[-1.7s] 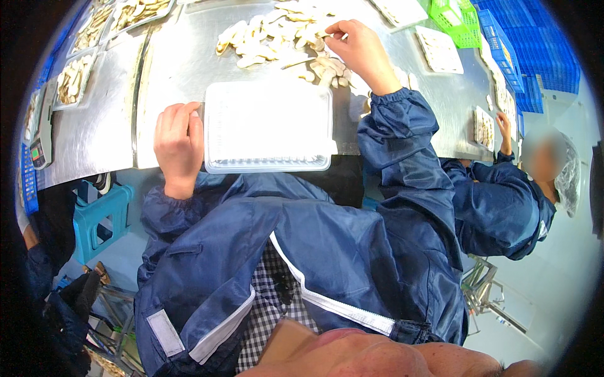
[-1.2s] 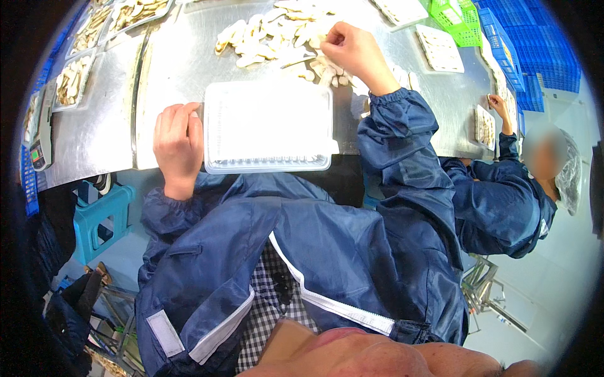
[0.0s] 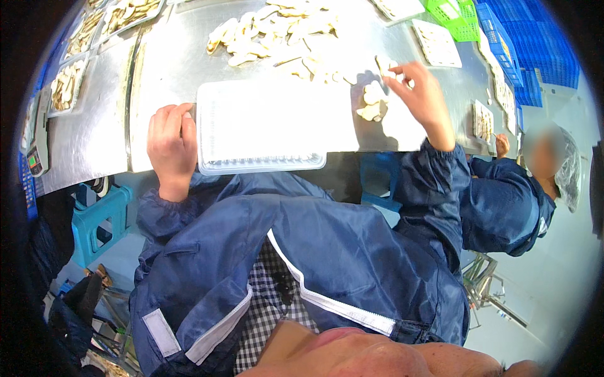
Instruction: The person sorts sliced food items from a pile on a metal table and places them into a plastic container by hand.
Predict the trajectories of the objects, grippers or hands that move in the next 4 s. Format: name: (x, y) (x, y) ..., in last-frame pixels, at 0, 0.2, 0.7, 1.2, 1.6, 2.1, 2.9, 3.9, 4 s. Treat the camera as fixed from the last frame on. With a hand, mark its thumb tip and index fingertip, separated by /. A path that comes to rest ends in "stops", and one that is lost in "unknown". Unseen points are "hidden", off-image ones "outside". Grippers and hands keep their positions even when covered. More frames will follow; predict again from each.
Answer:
pale oval food slice: hidden hidden (292, 30) (327, 44) (336, 47) (392, 75) hidden hidden hidden
white oval food slice: hidden hidden hidden hidden hidden hidden (294, 12) (410, 77) (409, 78)
right hand: (385, 77)/(388, 70) (315, 31)/(310, 23) (289, 31)/(290, 24) (324, 42)/(326, 44) (336, 42)/(340, 42) (387, 77)/(389, 75) (295, 16)/(304, 8) (419, 72)/(413, 67) (417, 71)/(412, 67)

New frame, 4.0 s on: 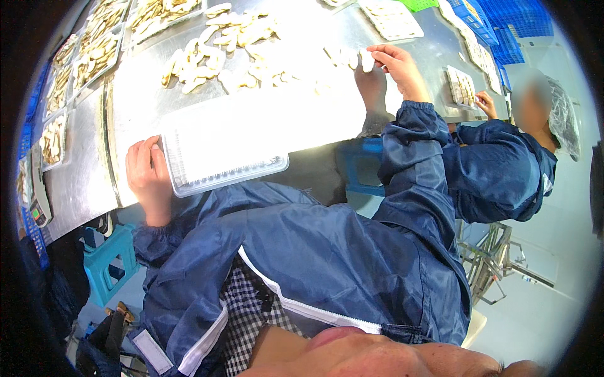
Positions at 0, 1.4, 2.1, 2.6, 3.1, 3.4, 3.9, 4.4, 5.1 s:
white oval food slice: hidden hidden hidden hidden (268, 38) (302, 42) (366, 50) (364, 58) (364, 50)
right hand: (372, 51)/(367, 48) (250, 43)/(257, 36) (244, 42)/(245, 36) (274, 20)/(277, 15) (271, 43)/(274, 37) (309, 40)/(300, 34) (370, 42)/(365, 40) (351, 24)/(351, 20) (359, 56)/(360, 39)

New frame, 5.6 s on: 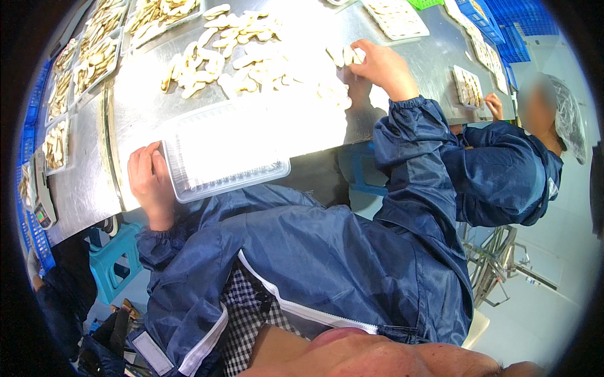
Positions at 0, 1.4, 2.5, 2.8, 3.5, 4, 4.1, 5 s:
curved pale food slice: hidden (261, 47) (247, 43) (307, 85) (299, 96) stops
thin pale food slice: hidden hidden hidden hidden (270, 30) (295, 36) (317, 44) hidden
right hand: (355, 65)/(354, 47) (280, 52)/(282, 42) (266, 45)/(271, 35) (326, 87)/(330, 75) (270, 30)/(270, 26) (299, 35)/(295, 30) (321, 48)/(315, 41) (265, 29)/(270, 24)

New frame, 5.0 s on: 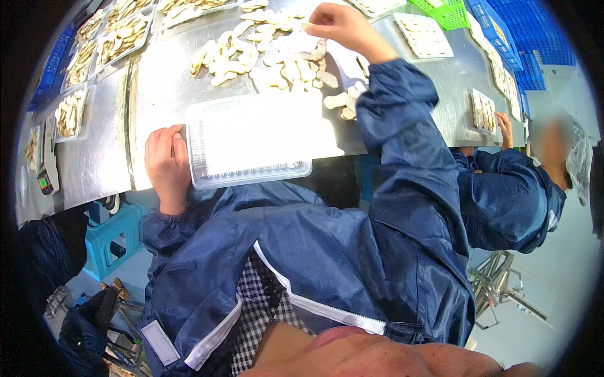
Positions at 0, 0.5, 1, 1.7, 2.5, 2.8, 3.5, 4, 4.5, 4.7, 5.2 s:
right hand: (305, 27)/(310, 24) (309, 33)/(311, 18) (310, 25)/(306, 17) (297, 44)/(306, 38) (303, 34)/(308, 29) (305, 31)/(308, 27) (293, 16)/(301, 17) (301, 15)/(308, 16) (268, 18)/(275, 13) (312, 16)/(319, 17) (377, 101)/(379, 100)

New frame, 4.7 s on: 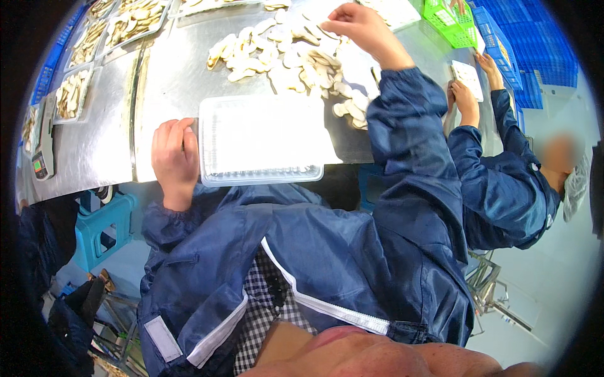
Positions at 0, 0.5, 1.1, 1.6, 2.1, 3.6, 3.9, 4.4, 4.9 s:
right hand: (327, 25)/(332, 26) (381, 112)/(383, 110) (339, 81)/(346, 75) (310, 35)/(314, 24) (281, 10)/(285, 13) (389, 92)/(387, 77) (303, 13)/(305, 17) (291, 23)/(305, 19) (278, 5)/(289, 6)

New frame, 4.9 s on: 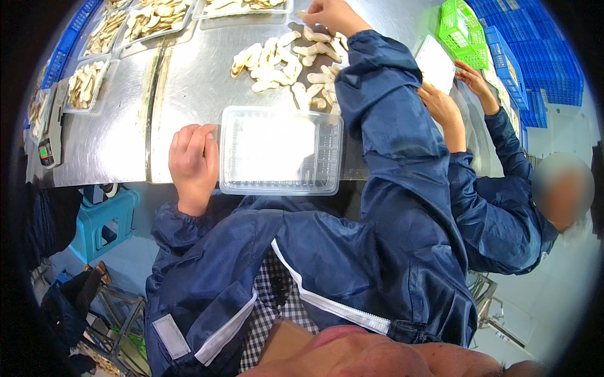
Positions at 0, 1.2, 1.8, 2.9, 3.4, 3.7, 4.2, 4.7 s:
white oblong food slice: hidden (278, 59) (308, 71) (411, 135) (403, 131) hidden hidden hidden
long pale food slice: hidden hidden hidden (288, 90) (288, 90) (288, 90) (287, 88) (347, 103)
right hand: (301, 18)/(311, 19) (282, 63)/(285, 51) (310, 64)/(314, 63) (417, 126)/(419, 122) (405, 121)/(407, 116) (299, 93)/(305, 86) (288, 95)/(296, 85) (353, 111)/(358, 105)

